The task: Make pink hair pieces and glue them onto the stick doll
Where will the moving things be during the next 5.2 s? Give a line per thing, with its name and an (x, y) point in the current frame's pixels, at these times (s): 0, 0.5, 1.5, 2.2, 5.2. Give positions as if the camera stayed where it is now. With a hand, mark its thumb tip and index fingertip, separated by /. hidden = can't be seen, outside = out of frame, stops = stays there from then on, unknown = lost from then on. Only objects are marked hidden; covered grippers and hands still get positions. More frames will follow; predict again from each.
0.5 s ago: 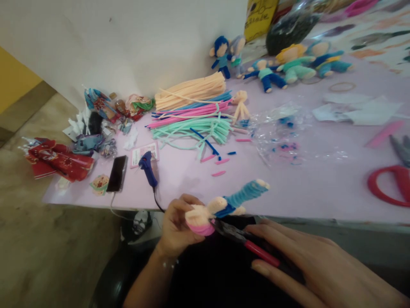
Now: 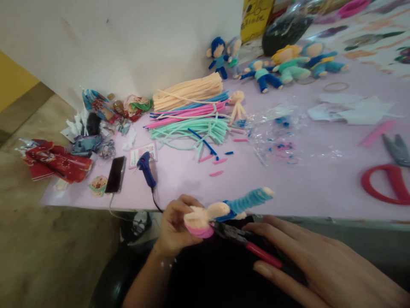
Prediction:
red and black pliers: (247, 242) (248, 242) (246, 240) (246, 238) outside
left hand: (202, 238)/(190, 213) (203, 242)/(189, 212) (202, 236)/(188, 211) (200, 233)/(188, 208) (198, 207)/(192, 192)
right hand: (255, 254)/(240, 230) (255, 248)/(241, 233) (253, 248)/(236, 226) (254, 250)/(235, 220) unknown

